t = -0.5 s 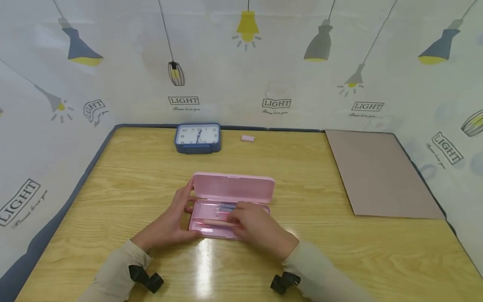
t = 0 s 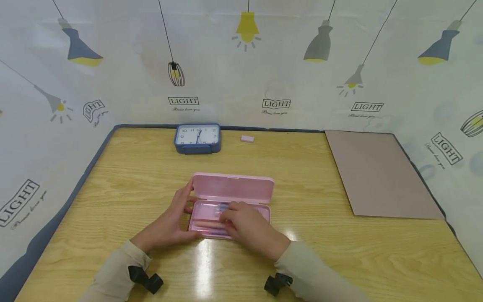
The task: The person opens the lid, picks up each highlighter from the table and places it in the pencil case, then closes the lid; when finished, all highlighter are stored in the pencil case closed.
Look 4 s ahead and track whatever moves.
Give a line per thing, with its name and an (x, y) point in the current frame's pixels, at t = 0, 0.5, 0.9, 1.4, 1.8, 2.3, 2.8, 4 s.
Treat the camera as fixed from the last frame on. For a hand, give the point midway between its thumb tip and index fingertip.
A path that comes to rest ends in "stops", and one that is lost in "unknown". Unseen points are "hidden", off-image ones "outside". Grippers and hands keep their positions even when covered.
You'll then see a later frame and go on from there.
left hand: (201, 204) (200, 204) (200, 205) (201, 205) (201, 205) (201, 205) (202, 191) (210, 228)
right hand: (223, 221) (225, 220) (239, 205) (266, 175) (267, 180) (267, 182) (264, 198) (256, 230)

